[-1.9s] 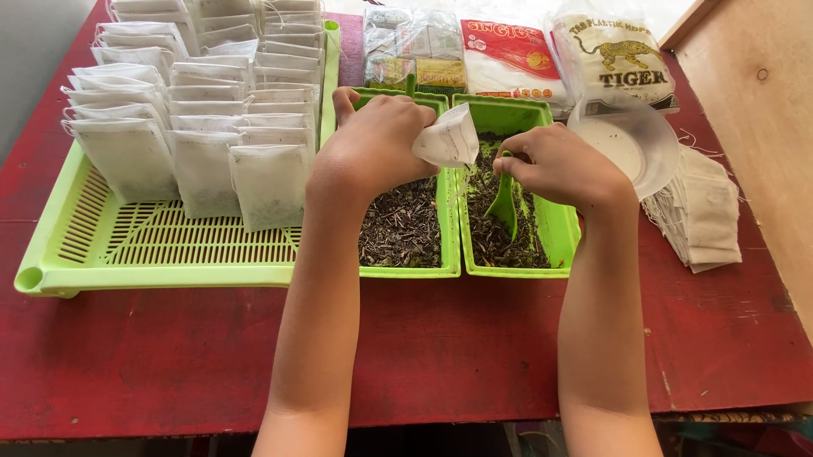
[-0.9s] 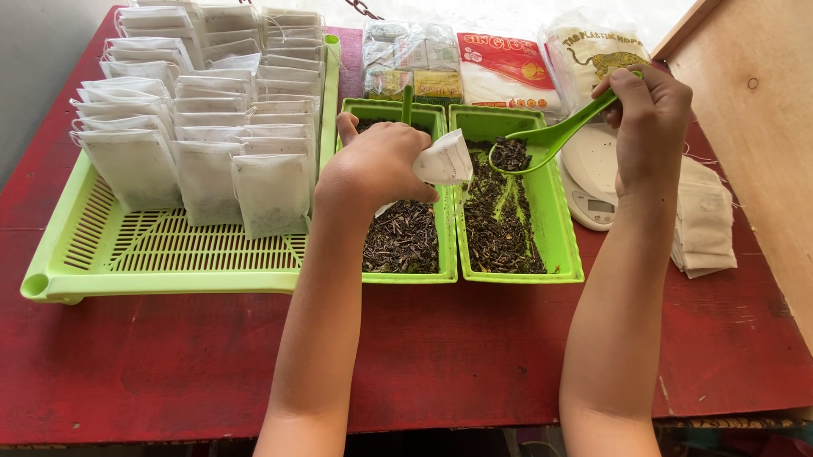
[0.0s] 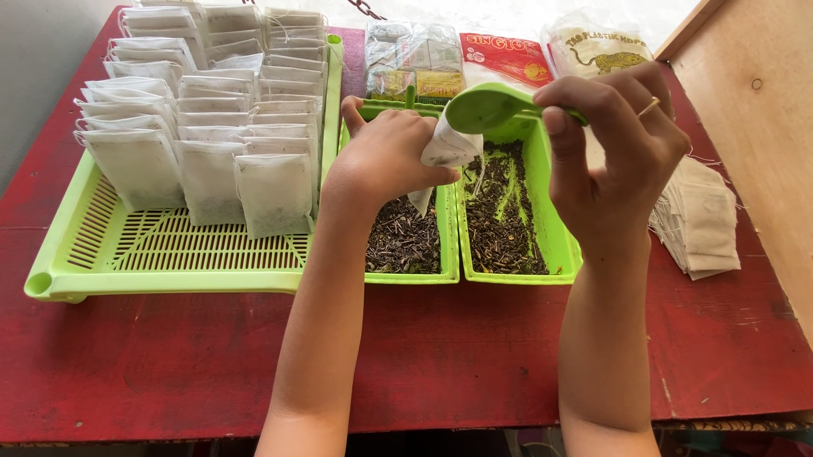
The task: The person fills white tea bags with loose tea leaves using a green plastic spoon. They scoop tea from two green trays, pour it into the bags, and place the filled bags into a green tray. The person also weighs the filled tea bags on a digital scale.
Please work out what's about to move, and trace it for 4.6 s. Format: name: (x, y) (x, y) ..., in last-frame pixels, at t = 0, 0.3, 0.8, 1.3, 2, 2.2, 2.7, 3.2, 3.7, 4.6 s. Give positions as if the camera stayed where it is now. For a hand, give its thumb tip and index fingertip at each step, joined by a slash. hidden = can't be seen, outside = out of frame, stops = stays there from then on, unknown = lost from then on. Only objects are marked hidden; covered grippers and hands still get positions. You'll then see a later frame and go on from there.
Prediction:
green plastic spoon: (506, 107) (523, 134) (506, 179) (500, 200) stops
white drawstring tea bag: (447, 151) (434, 140) (438, 145) (443, 146) (449, 134) (454, 144) (469, 129) (474, 116) (492, 128) (491, 95)
left hand: (463, 174)/(440, 157) (441, 163)/(407, 164) (440, 173)/(416, 156) (439, 173)/(420, 156) (453, 150)/(421, 151) (472, 165)/(432, 157) (451, 139)/(438, 149) (462, 155)/(457, 121) (461, 176)/(455, 114) (472, 149)/(450, 150)
right hand: (554, 106)/(542, 104) (595, 77)/(580, 95) (551, 145)/(541, 151) (569, 164)/(563, 165) (449, 146)/(476, 154) (469, 132)/(472, 128) (511, 95)/(511, 91) (496, 101)/(500, 94) (493, 111)/(513, 119) (483, 134)/(484, 109)

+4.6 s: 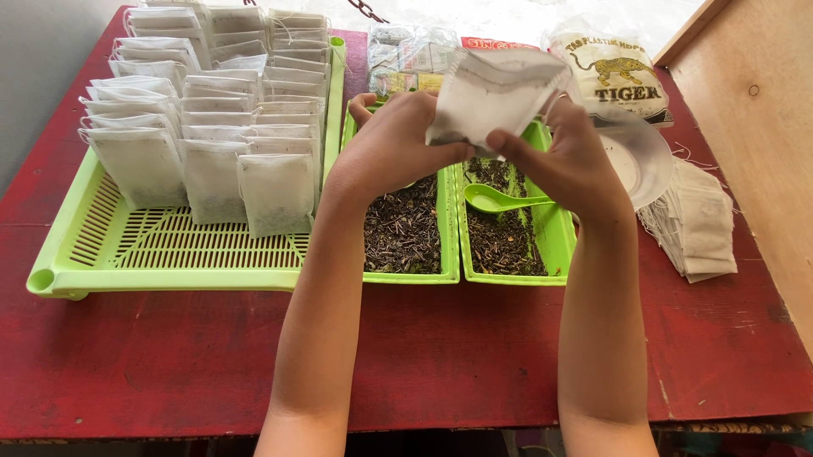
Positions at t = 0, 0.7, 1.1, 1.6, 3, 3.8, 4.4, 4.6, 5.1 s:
white drawstring tea bag: (493, 99) (489, 108) (490, 122) (491, 158) (467, 156) (459, 163) (462, 168) (468, 146) (455, 139)
left hand: (474, 151)/(452, 152) (470, 163)/(445, 138) (452, 163)/(442, 156) (483, 128)/(480, 132) (464, 126)/(460, 125) (462, 133)/(460, 127) (479, 135)/(471, 139) (503, 197)/(496, 103) (418, 165)/(425, 163)
right hand: (485, 137)/(485, 113) (474, 158)/(484, 143) (493, 167)/(489, 138) (500, 146)/(513, 133) (508, 140)/(489, 122) (487, 145)/(485, 140) (482, 140)/(485, 136) (495, 134)/(503, 124) (517, 186)/(521, 152)

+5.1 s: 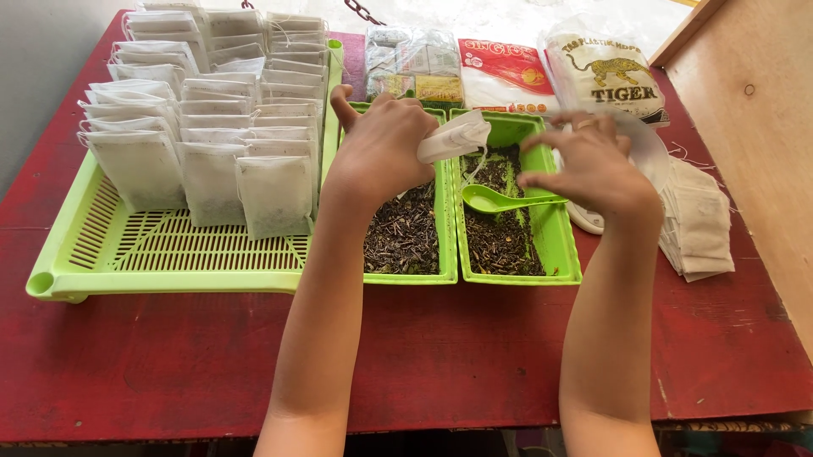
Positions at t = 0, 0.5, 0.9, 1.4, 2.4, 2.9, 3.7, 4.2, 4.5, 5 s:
green plastic spoon: (503, 201) (501, 199) (498, 179) (500, 182) (541, 176) (545, 153) (514, 118) (510, 115) (526, 109) (505, 183)
white drawstring tea bag: (452, 140) (457, 140) (461, 140) (461, 141) (448, 167) (455, 180) (453, 166) (451, 162) (448, 157) (445, 154)
left hand: (416, 166)/(423, 164) (429, 166)/(427, 165) (434, 166)/(430, 168) (431, 164)/(431, 159) (402, 186)/(413, 182) (421, 208)/(418, 187) (461, 199)/(429, 185) (454, 191)/(423, 180) (453, 189)/(418, 180) (444, 182)/(419, 167)
right hand: (515, 187)/(518, 153) (534, 206)/(535, 206) (510, 150)/(529, 145) (513, 157)/(525, 159) (568, 125)/(580, 147) (599, 98)/(599, 131) (567, 81)/(571, 108) (583, 83)/(583, 105) (609, 76)/(606, 102) (537, 147)/(537, 162)

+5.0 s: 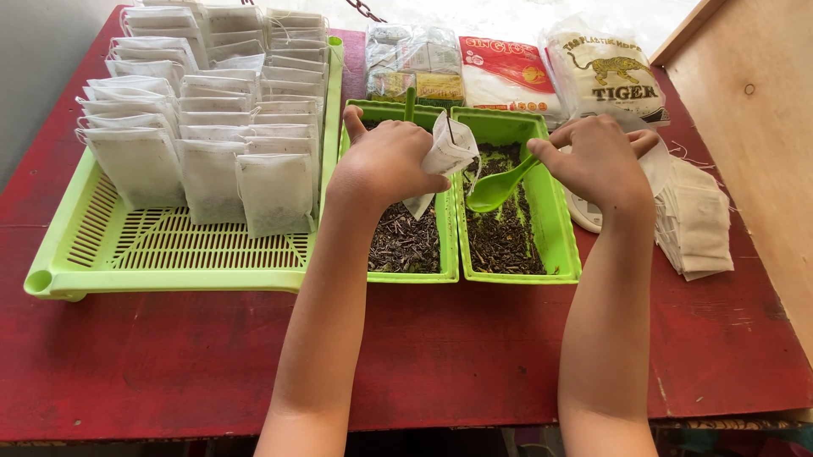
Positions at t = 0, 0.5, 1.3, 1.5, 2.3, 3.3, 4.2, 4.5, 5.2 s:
green plastic spoon: (507, 182) (507, 208) stops
white drawstring tea bag: (446, 152) (447, 153) (473, 138) (471, 148) (482, 110) (498, 94) (499, 135) (508, 129) (504, 108)
left hand: (445, 181)/(420, 165) (444, 181)/(419, 166) (453, 138)/(437, 151) (466, 134)/(460, 150) (479, 168)/(465, 144) (486, 152)/(457, 153) (468, 135)/(488, 136) (471, 136)/(469, 125) (482, 120)/(462, 121)
right hand: (539, 146)/(538, 161) (555, 165)/(554, 171) (503, 124)/(506, 122) (488, 138)/(489, 131) (499, 148)/(493, 94) (492, 146)/(488, 125) (510, 115)/(516, 109) (517, 113)/(525, 109) (491, 134)/(499, 113)

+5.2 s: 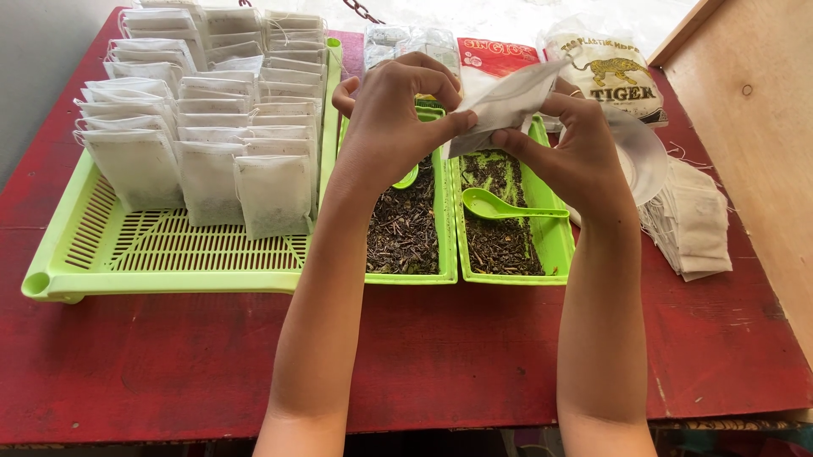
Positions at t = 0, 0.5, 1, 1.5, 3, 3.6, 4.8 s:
white drawstring tea bag: (500, 108) (489, 114) (488, 109) (473, 132) (547, 99) (648, 122) (618, 123)
left hand: (479, 121)/(459, 121) (462, 136)/(455, 121) (463, 105)/(458, 112) (457, 106)/(452, 105) (528, 69)/(525, 75) (637, 94)/(633, 99) (587, 106)/(592, 97)
right hand: (488, 134)/(496, 114) (488, 135)/(493, 112) (490, 134)/(488, 105) (507, 115)/(509, 109) (593, 79)/(604, 71) (698, 110)/(705, 111) (677, 137)/(671, 141)

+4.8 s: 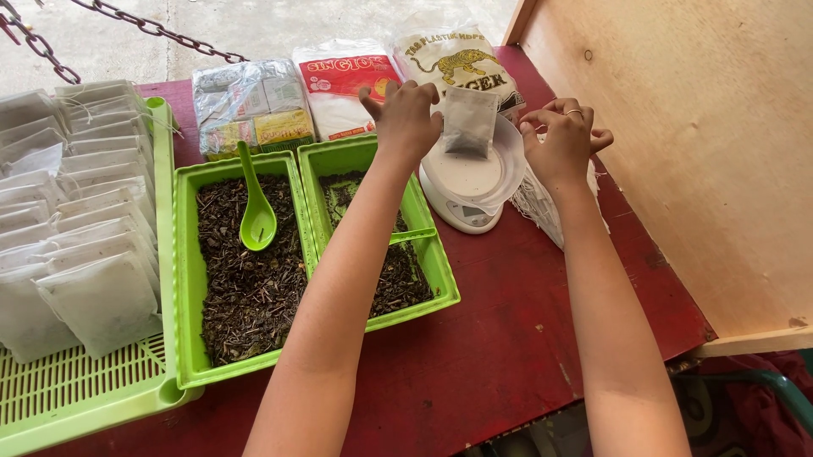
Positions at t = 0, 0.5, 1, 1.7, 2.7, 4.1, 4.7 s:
white drawstring tea bag: (469, 123) (469, 123) (472, 124) (476, 130) outside hidden hidden
left hand: (432, 114)/(436, 103) (435, 114)/(432, 102) (458, 109)/(445, 101) (448, 112)/(448, 117) outside outside (478, 160)/(477, 159)
right hand: (524, 124)/(521, 129) (516, 121)/(511, 124) (496, 111)/(497, 109) (509, 122)/(511, 121) (25, 195)/(23, 183) (89, 240)/(84, 231) (508, 157)/(502, 152)

